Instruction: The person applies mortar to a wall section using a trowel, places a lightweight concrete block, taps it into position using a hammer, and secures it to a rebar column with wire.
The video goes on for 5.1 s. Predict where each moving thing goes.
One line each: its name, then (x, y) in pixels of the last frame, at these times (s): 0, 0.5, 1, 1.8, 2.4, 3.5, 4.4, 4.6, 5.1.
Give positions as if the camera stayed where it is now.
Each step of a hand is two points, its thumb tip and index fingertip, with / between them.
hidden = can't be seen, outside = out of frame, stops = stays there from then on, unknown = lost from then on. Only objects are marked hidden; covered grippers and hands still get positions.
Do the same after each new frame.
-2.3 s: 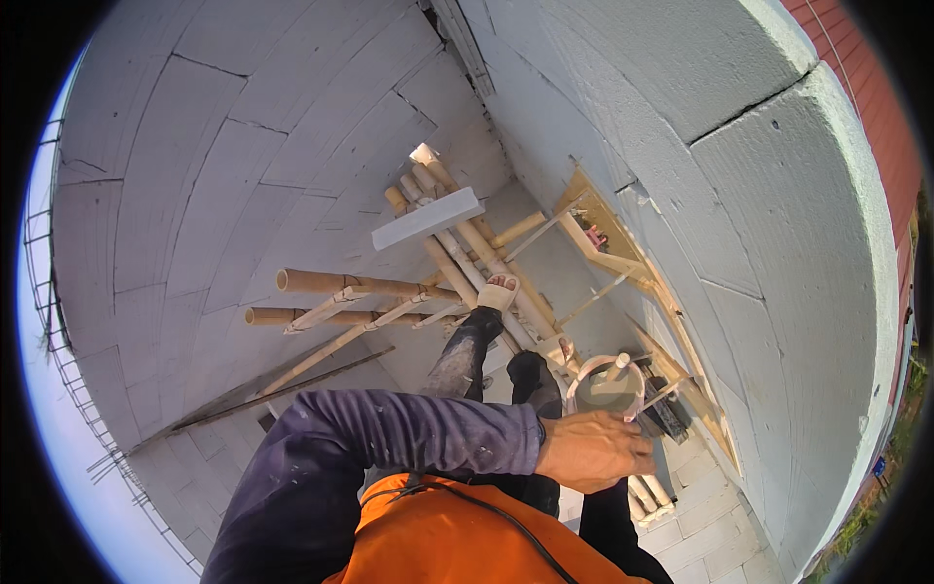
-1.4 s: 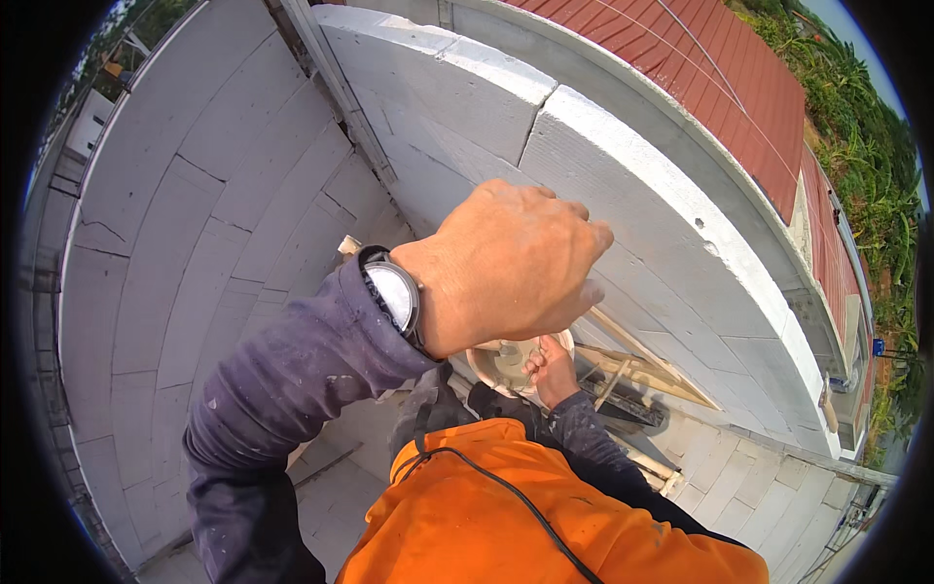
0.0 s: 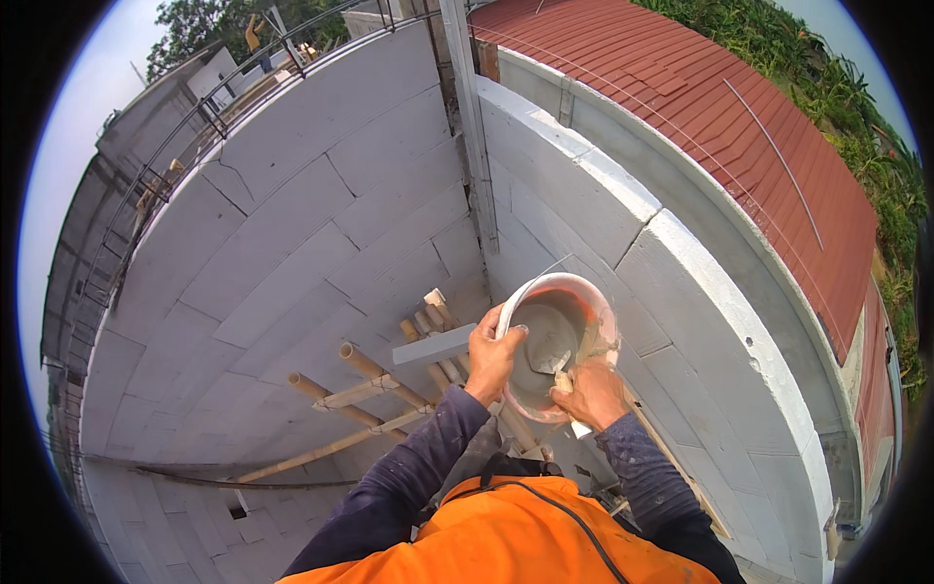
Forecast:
orange mortar bucket: (556, 347) (510, 276) (464, 178) (454, 175) (448, 187) (502, 199) (478, 184) (458, 192) (458, 193)
pointed masonry trowel: (559, 371) (533, 325) (515, 204) (520, 82) (535, 101) (561, 244) (598, 147) (553, 110) (546, 150)
left hand: (523, 331)/(516, 303) (481, 264)/(476, 242) (431, 172)/(425, 158) (425, 178)/(421, 165) (418, 190)/(413, 176) (474, 193)/(467, 167) (447, 186)/(442, 164) (431, 195)/(424, 173) (428, 194)/(422, 171)
right hand: (557, 390)/(577, 379) (530, 326)/(549, 321) (521, 202)/(540, 221) (515, 83)/(530, 89) (535, 106)/(550, 101) (542, 231)/(556, 226) (595, 150)/(610, 151) (550, 124)/(565, 120) (536, 151)/(553, 154)

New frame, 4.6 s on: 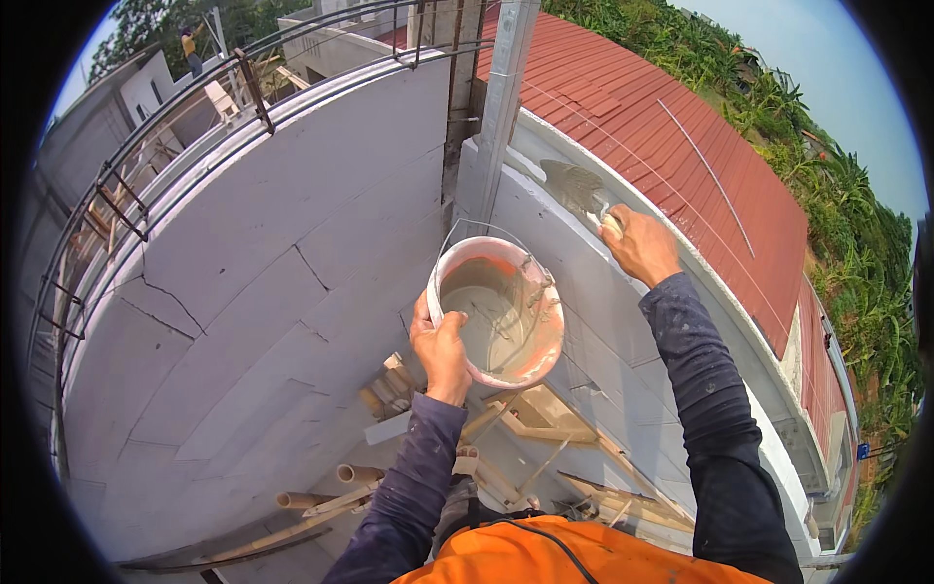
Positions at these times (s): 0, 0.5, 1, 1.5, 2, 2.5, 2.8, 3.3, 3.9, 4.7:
orange mortar bucket: (495, 312) (496, 316) (569, 343) (589, 342) (533, 349) (519, 356) (519, 390) (583, 486) (575, 494) (553, 544)
pointed masonry trowel: (582, 194) (578, 247) (577, 359) (638, 304) (604, 215) (591, 195) (563, 360) (585, 491) (585, 491) hidden
white lightweight concrete block: (388, 428) (388, 428) (388, 428) (388, 428) (388, 428) (388, 428) (388, 428) (388, 428) (388, 428) (452, 411)
left hand: (460, 317)/(443, 281) (459, 319)/(443, 280) (537, 339)/(524, 297) (553, 341)/(540, 298) (497, 354)/(483, 314) (479, 367)/(465, 327) (487, 399)/(472, 359) (558, 489)/(556, 457) (517, 506)/(508, 486) (420, 428)/(416, 397)
right hand: (605, 232)/(614, 223) (612, 286)/(619, 280) (622, 378)/(621, 379) (692, 349)/(681, 357) (635, 259)/(640, 251) (618, 233)/(624, 224) (604, 397)/(610, 381) (597, 446)/(605, 422) (587, 531)/(593, 534) (560, 571)/(567, 575)

